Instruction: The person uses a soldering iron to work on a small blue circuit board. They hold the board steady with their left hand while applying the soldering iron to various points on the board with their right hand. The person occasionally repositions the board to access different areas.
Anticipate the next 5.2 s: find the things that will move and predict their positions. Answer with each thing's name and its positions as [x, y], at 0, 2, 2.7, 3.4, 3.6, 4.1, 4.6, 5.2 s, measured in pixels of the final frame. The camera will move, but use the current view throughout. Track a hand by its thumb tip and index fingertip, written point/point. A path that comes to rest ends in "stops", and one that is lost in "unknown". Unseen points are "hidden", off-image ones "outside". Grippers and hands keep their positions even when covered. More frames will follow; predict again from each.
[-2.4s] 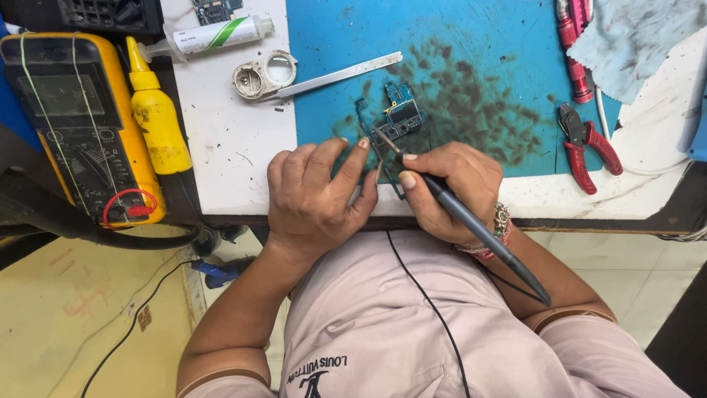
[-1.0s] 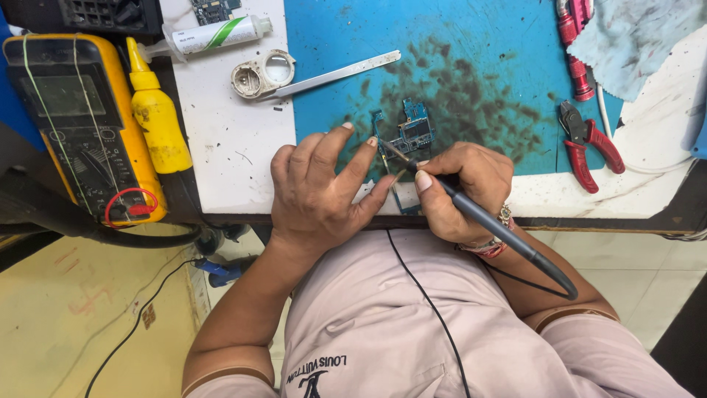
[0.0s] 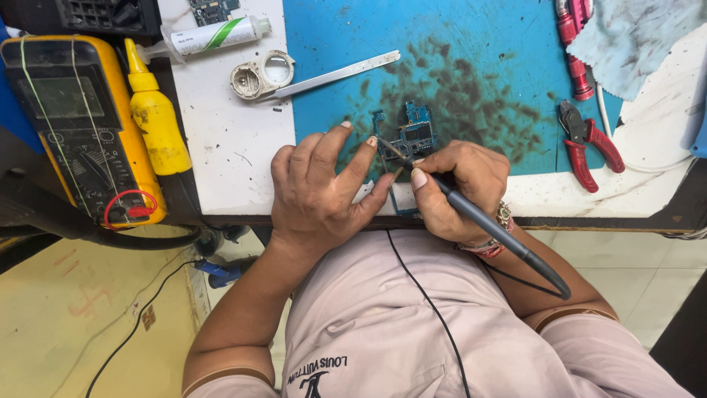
dark grey soldering iron: [470, 210] [468, 208] [467, 209] hidden hidden hidden [618, 115] [508, 180]
left hand: [388, 177]/[368, 142] [387, 175]/[369, 141] [386, 175]/[368, 141] [392, 186]/[363, 145] stops

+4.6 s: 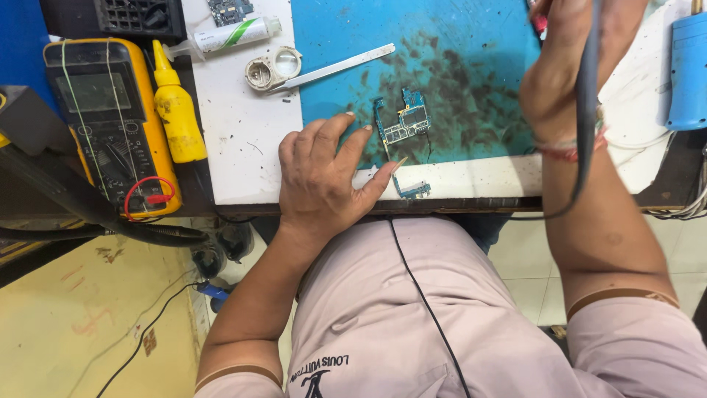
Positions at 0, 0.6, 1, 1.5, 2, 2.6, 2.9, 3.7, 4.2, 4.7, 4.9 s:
dark grey soldering iron: [589, 72] [499, 148] [485, 166] [454, 168] [489, 173] [475, 179] stops
left hand: [392, 168]/[364, 130] [392, 166]/[365, 130] [389, 162]/[367, 128] [389, 163]/[371, 135] [386, 157]/[370, 129] stops
right hand: [552, 10]/outside [461, 109]/[486, 87] [446, 131]/[455, 112] [419, 134]/[437, 113] [430, 144]/[441, 130] [416, 142]/[425, 137] stops

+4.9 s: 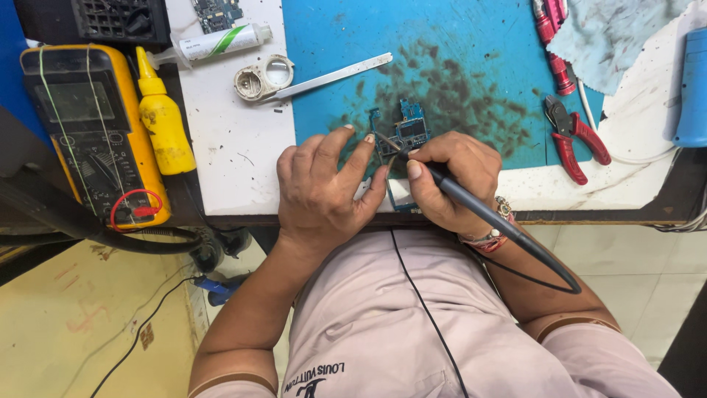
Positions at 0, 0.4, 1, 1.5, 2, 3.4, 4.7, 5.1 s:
dark grey soldering iron: [472, 202] [469, 204] [469, 202] [469, 204] [471, 204] [468, 204] [540, 119] [493, 198]
red-handled cutting pliers: [568, 133] [568, 133] [568, 133] [568, 133] [568, 133] [568, 133] [583, 129] [561, 116]
right hand: [412, 162]/[422, 157] [412, 162]/[421, 157] [412, 162]/[422, 157] [411, 163]/[421, 158] [412, 163]/[423, 160] [411, 163]/[421, 159] [498, 95]/[518, 50] [423, 158]/[434, 151]

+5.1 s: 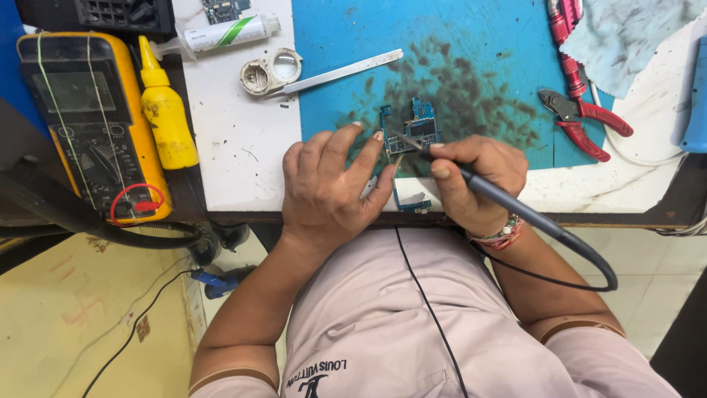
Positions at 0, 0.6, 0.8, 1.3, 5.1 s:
dark grey soldering iron: [503, 199] [487, 202] [488, 203] [487, 202] hidden

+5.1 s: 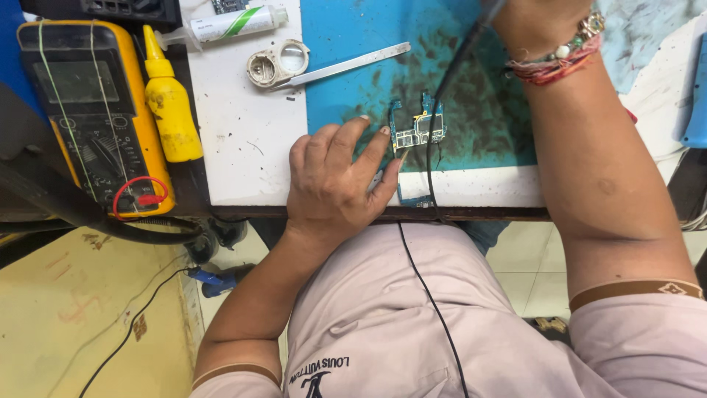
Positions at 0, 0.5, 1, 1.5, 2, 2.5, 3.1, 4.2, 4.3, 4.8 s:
dark grey soldering iron: hidden hidden hidden [496, 184] [491, 194] [484, 196] stops

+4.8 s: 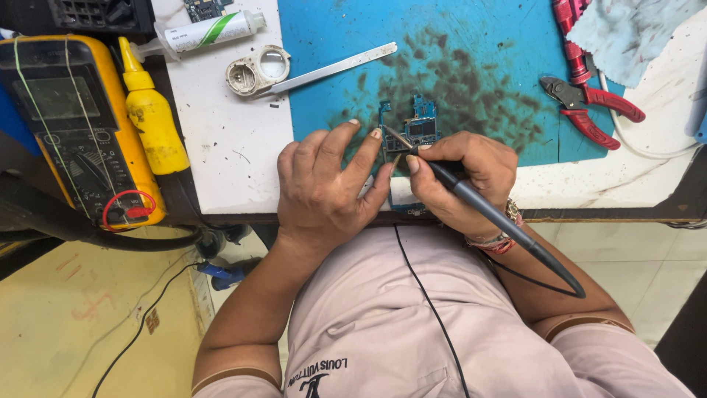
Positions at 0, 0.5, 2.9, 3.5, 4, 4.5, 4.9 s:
left hand: [387, 164]/[374, 132] [387, 164]/[374, 132] [388, 165]/[375, 132] [388, 165]/[375, 132] [388, 165]/[375, 132] [390, 165]/[375, 132] [378, 172]/[372, 150]
right hand: [411, 156]/[426, 153] [411, 158]/[428, 153] [412, 157]/[430, 155] [412, 159]/[428, 156] [412, 159]/[429, 157] [420, 157]/[437, 152] [430, 145]/[447, 130]

